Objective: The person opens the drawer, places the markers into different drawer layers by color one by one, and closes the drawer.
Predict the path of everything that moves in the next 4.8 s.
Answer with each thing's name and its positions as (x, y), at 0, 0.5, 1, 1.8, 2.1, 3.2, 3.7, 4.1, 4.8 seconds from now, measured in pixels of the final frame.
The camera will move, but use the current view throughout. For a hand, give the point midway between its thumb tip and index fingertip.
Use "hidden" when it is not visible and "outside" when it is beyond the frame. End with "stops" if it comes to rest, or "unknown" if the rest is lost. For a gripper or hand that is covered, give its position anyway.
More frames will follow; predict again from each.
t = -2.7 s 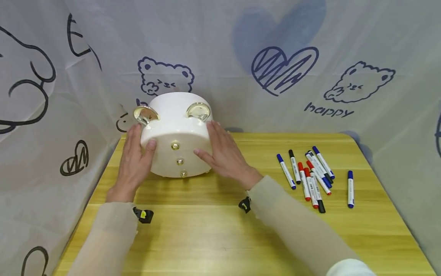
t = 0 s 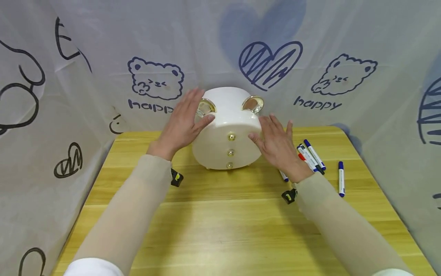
white top drawer with gold knob: (231, 135) (231, 135) (231, 135) (231, 135) (231, 135) (230, 135) (231, 137) (231, 141) (231, 152)
right hand: (250, 126) (250, 125) (251, 125) (257, 128) (248, 138) (230, 138) (231, 138) (232, 144) (233, 164)

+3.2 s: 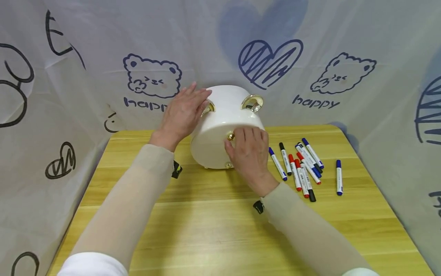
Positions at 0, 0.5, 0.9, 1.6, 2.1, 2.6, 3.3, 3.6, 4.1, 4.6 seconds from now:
white top drawer with gold knob: (229, 134) (230, 136) (230, 140) (231, 152) (232, 155) stops
right hand: (230, 137) (231, 136) (232, 143) (233, 163) (235, 173) (233, 172) (244, 162) (251, 156) (269, 145) (287, 143)

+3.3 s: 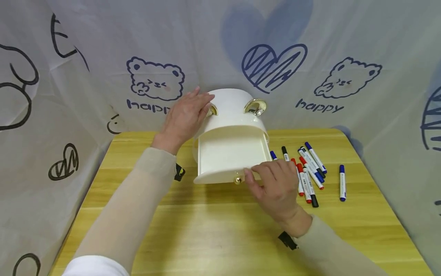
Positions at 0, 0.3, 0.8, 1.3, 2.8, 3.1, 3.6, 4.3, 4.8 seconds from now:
blue-capped white marker: (275, 158) (275, 158) (275, 158) (275, 158) (279, 166) (278, 166) (278, 167) (296, 144) (292, 137)
right hand: (247, 167) (254, 161) (272, 150) (290, 147) (279, 170) (277, 171) (279, 170) (300, 151) (299, 143)

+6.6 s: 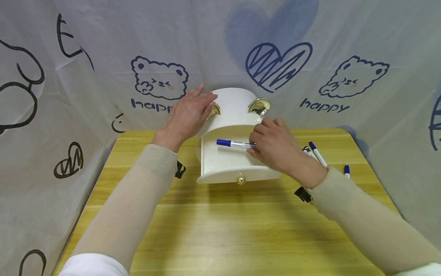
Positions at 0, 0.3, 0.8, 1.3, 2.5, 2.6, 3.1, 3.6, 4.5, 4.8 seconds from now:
blue-capped white marker: (237, 145) (234, 148) (233, 152) (228, 164) hidden hidden hidden hidden hidden hidden
blue-capped white marker: (347, 172) (347, 172) (347, 172) (347, 172) (347, 172) (347, 172) (347, 172) (347, 172) (347, 172) (341, 181)
right hand: (248, 146) (244, 149) (243, 152) (245, 146) (308, 138) (314, 141) (332, 152) (339, 163) (343, 188) (343, 188)

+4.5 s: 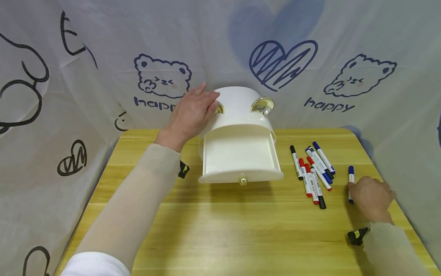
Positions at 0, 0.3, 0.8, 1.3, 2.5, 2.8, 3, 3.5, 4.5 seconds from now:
blue-capped white marker: (351, 183) (351, 182) (351, 181) (347, 178) (327, 154) (318, 143) (312, 137) (286, 126) (238, 149)
right hand: (347, 189) (347, 189) (345, 188) (342, 188) (327, 160) (321, 149) (317, 143) (292, 132) (249, 148)

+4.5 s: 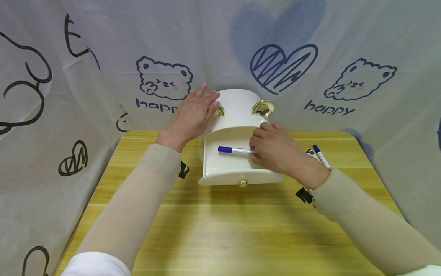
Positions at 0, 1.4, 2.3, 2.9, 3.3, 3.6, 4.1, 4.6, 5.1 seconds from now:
blue-capped white marker: (238, 151) (230, 171) stops
blue-capped white marker: (322, 158) (322, 158) (322, 158) (322, 158) (322, 158) (321, 155) (323, 157) (319, 150) (312, 144)
right hand: (249, 150) (298, 139) (323, 156) (319, 160) (320, 161) (319, 161) (321, 164) (318, 154) (313, 146)

